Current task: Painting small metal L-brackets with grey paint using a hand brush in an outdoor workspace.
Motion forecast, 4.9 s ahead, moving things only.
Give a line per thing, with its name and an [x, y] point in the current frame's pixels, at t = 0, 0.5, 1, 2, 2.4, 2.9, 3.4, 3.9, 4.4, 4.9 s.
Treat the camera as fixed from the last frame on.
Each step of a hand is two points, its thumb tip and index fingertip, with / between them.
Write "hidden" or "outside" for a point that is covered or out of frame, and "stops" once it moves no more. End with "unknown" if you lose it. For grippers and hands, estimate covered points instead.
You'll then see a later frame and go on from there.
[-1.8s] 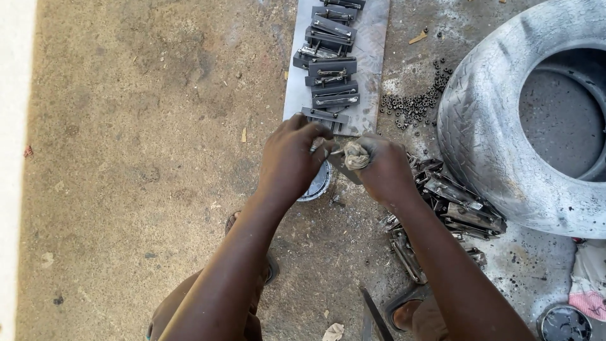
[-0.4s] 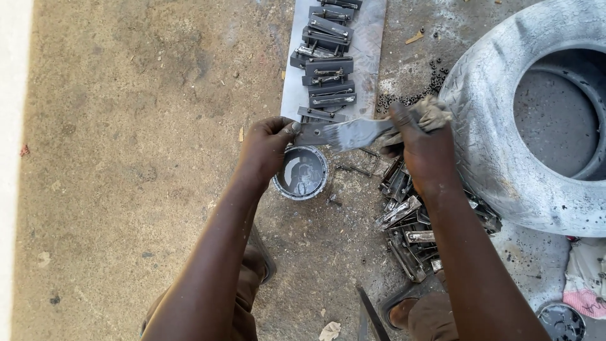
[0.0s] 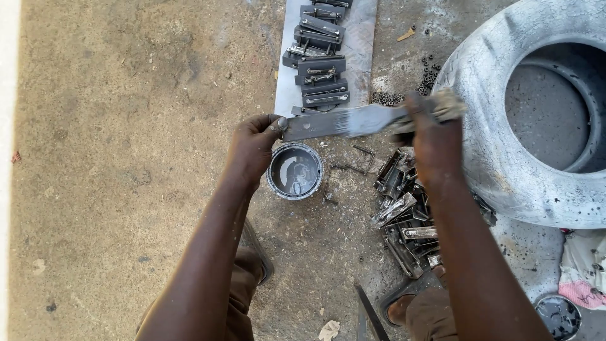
paintbrush with rag-wrapped handle: [396, 116] [403, 148] [362, 188] [370, 184] [415, 155] [401, 182] [388, 181] [388, 178] [411, 149] [371, 184]
metal L-bracket: [320, 125] [316, 118] [308, 111] [335, 113] [328, 99] [347, 111] [357, 117] [364, 121] [362, 165] [357, 202]
short strip with two bolts: [366, 158] [366, 158] [366, 158] [360, 163] [395, 123] [401, 129] [394, 129] [392, 128] [367, 163] [359, 196]
left hand: [287, 121]/[292, 123] [284, 131]/[286, 132] [285, 137]/[291, 142] [304, 150]/[312, 142] [298, 132]/[304, 127] [315, 143]/[319, 140] [326, 149]/[331, 145] [330, 149]/[335, 145] [331, 161]/[337, 164] [334, 179]/[344, 180]
right hand: [412, 88]/[407, 103] [394, 146]/[396, 150] [364, 175]/[367, 176] [365, 168]/[372, 176] [401, 124]/[406, 124] [410, 140]/[395, 137] [394, 144]/[382, 143] [392, 143]/[385, 140] [398, 152]/[398, 138] [380, 195]/[361, 172]

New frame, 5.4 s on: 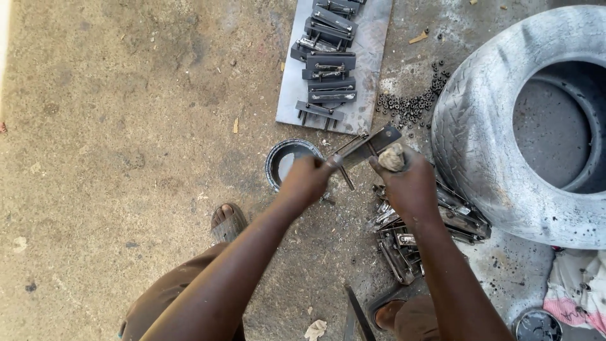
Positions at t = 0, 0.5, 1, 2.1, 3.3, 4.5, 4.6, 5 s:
paintbrush with rag-wrapped handle: [391, 159] [370, 169] [358, 175] [397, 156] [390, 161] [352, 177] [337, 184] [350, 177]
metal L-bracket: [367, 148] [351, 152] [335, 154] [316, 102] [293, 174] [295, 187] stops
short strip with two bolts: [352, 150] [335, 148] [329, 143] [327, 112] hidden hidden hidden hidden
left hand: [342, 162]/[333, 180] [355, 156]/[339, 180] [348, 167]/[342, 181] [322, 148]/[288, 100] [303, 181]/[264, 179] [303, 172]/[265, 180] [305, 170]/[264, 177] [303, 167]/[265, 175]
right hand: [371, 168]/[380, 163] [354, 173]/[360, 169] [334, 176]/[341, 173] [413, 147]/[411, 157] [384, 159]/[389, 152] [348, 180]/[344, 173] [336, 187]/[333, 179] [344, 178]/[343, 172]

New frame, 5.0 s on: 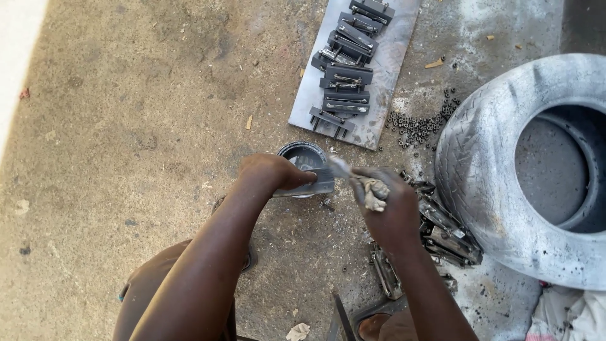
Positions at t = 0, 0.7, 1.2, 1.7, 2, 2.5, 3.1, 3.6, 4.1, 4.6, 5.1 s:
paintbrush with rag-wrapped handle: [360, 182] [385, 171] [418, 178] [339, 201] [326, 202] [364, 204] [482, 172] [517, 176] [476, 171] [442, 199] [420, 203]
metal L-bracket: [305, 183] [323, 159] [324, 121] [332, 87] [343, 83] [350, 96] [398, 170] [443, 219] [432, 221] [381, 159] [368, 149]
short strip with two bolts: hidden hidden [309, 133] [319, 131] [317, 136] [317, 141] [351, 176] [363, 212] [357, 214] [336, 166] [332, 160]
long strip with two bolts: [328, 203] [328, 203] [328, 203] [328, 203] [341, 182] [360, 151] [603, 147] outside outside [547, 160] hidden
left hand: [314, 168]/[276, 171] [326, 162]/[287, 163] [314, 114]/[305, 151] [314, 101]/[334, 156] [304, 113]/[333, 168] [305, 110]/[336, 174] [338, 138]/[362, 211] [355, 170]/[364, 254] [364, 168]/[367, 253] [336, 129]/[352, 196] [333, 124]/[347, 192]
right hand: [354, 183]/[353, 176] [401, 165]/[399, 168] [419, 159]/[411, 161] [345, 203]/[348, 199] [327, 195]/[331, 205] [361, 195]/[357, 192] [527, 143]/[544, 134] [574, 154]/[594, 143] [505, 138]/[518, 133] [415, 186]/[408, 167] [391, 194]/[380, 174]

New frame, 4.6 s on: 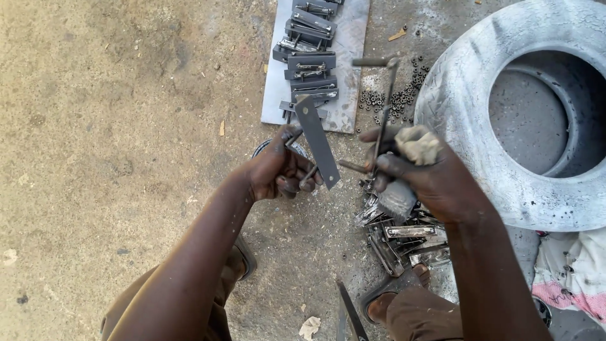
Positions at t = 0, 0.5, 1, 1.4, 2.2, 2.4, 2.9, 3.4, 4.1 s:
paintbrush with rag-wrapped handle: [407, 170] [388, 178] [379, 173] [362, 165] [358, 163] [368, 160] [355, 173] [319, 107] [398, 152]
metal L-bracket: [317, 142] [303, 135] [304, 138] [306, 144] [318, 156] [323, 164] [321, 169] [291, 95] [302, 88]
short strip with two bolts: [302, 156] [297, 151] [297, 153] [299, 160] [314, 168] [319, 168] [328, 181] hidden hidden
long strip with two bolts: [384, 116] [339, 133] [329, 141] [321, 146] [322, 153] [328, 158] [321, 166] [291, 94] [301, 88]
left hand: [295, 119]/[325, 183] [290, 115]/[318, 180] [281, 111]/[314, 183] [297, 123]/[316, 186] [311, 136]/[323, 194] [305, 141]/[310, 183] [321, 190]/[309, 193] [317, 169]/[311, 174] [321, 171]/[310, 173]
right hand: [379, 162]/[368, 144] [357, 175]/[346, 156] [349, 181]/[333, 160] [345, 179]/[339, 150] [341, 178]/[348, 153] [345, 178]/[352, 159] [345, 193]/[361, 166] [321, 116]/[328, 104] [400, 158]/[405, 154]

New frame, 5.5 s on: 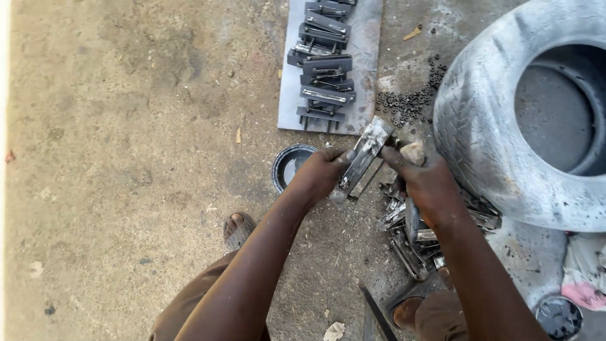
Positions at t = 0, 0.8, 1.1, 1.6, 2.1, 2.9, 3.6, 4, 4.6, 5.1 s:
paintbrush with rag-wrapped handle: [413, 180] [406, 180] [406, 172] [377, 163] [377, 179] [414, 172] [329, 169] [330, 171] [331, 175] [408, 132]
metal L-bracket: [364, 159] [347, 138] [344, 130] [362, 137] [316, 127] [383, 136] [273, 67] [224, 61] [278, 65] [317, 94]
long strip with two bolts: [379, 170] [394, 144] [391, 144] hidden hidden [328, 217] stops
short strip with two bolts: [358, 161] [342, 138] [333, 129] [364, 143] [364, 174] [342, 181] stops
left hand: [351, 158]/[353, 158] [338, 137]/[338, 130] [333, 131]/[338, 125] [351, 155]/[351, 150] [318, 134]/[318, 132] [352, 144]/[352, 147] [268, 84]/[274, 101] [220, 67]/[242, 84] [262, 87]/[276, 85] [283, 95]/[292, 101]
right hand: [389, 150]/[396, 156] [397, 140]/[390, 147] [388, 145]/[389, 142] [354, 170]/[368, 166] [361, 188]/[383, 171] [415, 126]/[404, 127] [327, 173]/[331, 170] [307, 166]/[310, 168] [329, 172]/[366, 174] [418, 127]/[407, 124]

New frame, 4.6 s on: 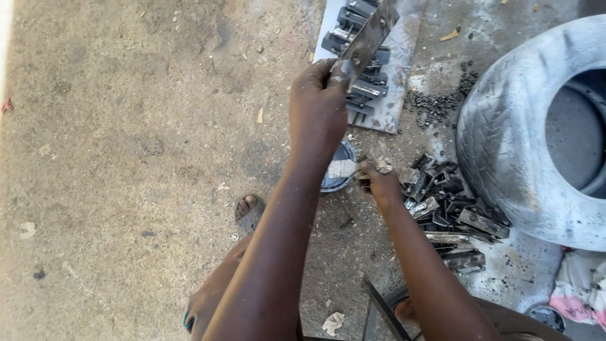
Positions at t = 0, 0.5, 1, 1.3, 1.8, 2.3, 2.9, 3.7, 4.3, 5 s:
paintbrush with rag-wrapped handle: [360, 168] [471, 134] [467, 126] [465, 121] [518, 114] [515, 112] [529, 114] [497, 125] [442, 162] [481, 150]
metal L-bracket: [365, 45] [394, 83] [408, 120] [407, 116] [414, 108] [410, 110] [406, 107] [412, 95] [392, 89] [417, 104]
left hand: [345, 67]/[353, 67] [362, 79]/[363, 86] [383, 101]/[386, 110] [382, 96]/[387, 106] [378, 86]/[382, 101] [378, 87]/[380, 102] [363, 90]/[371, 108] [374, 111]/[376, 120] [360, 107]/[351, 116] [374, 116]/[372, 124]
right hand: [361, 165]/[394, 171] [484, 130]/[471, 127] [477, 120]/[469, 113] [478, 115]/[474, 108] [525, 104]/[527, 102] [521, 103]/[526, 102] [529, 106]/[534, 104] [498, 122]/[503, 110] [426, 162]/[423, 155] [458, 150]/[466, 137]

